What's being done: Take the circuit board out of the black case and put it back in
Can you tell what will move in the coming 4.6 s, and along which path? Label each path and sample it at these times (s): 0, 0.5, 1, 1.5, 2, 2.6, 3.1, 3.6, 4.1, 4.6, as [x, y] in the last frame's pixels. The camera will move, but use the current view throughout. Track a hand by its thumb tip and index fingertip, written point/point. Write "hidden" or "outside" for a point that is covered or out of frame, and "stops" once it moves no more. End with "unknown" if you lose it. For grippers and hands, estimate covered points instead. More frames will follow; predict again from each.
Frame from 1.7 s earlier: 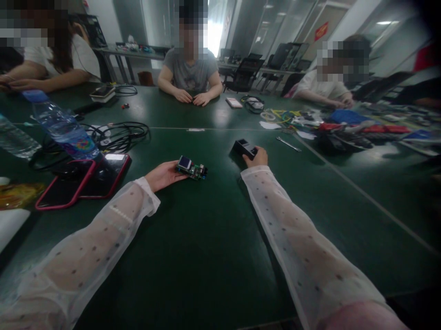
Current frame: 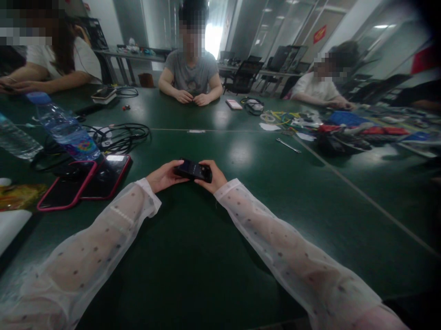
right hand: [197, 181]/[200, 164] [197, 181]/[200, 164] [205, 166]/[204, 161] [208, 165]/[206, 161] [209, 166]/[207, 162] [210, 165]/[208, 162] [210, 166]/[207, 162] [209, 166]/[205, 162] [206, 166]/[203, 164] [202, 169]/[200, 164]

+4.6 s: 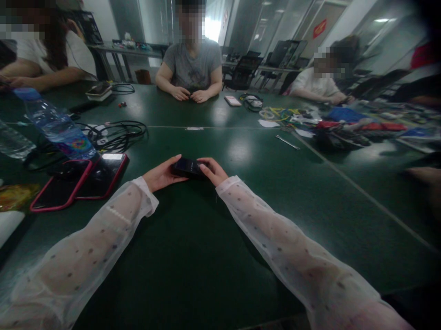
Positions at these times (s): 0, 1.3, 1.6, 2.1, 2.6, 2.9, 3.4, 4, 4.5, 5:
black plastic case: [189, 168] [247, 144] [247, 147] stops
right hand: [200, 167]/[198, 161] [244, 151]/[256, 143] [244, 152]/[255, 145] [242, 154]/[252, 147] stops

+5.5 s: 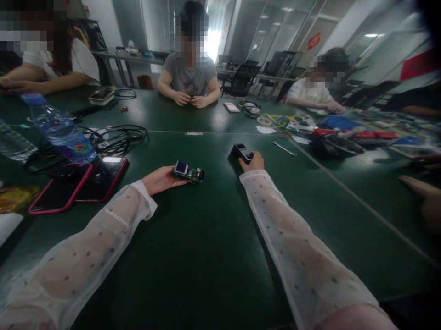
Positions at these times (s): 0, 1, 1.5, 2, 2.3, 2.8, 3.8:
black plastic case: [243, 154] [194, 166] [191, 173] [188, 171] [190, 170] stops
right hand: [240, 159]/[249, 152] [197, 177]/[199, 159] [193, 184]/[194, 167] [197, 179]/[197, 164] [200, 179]/[199, 165] [199, 179]/[199, 165] [194, 182]/[197, 165]

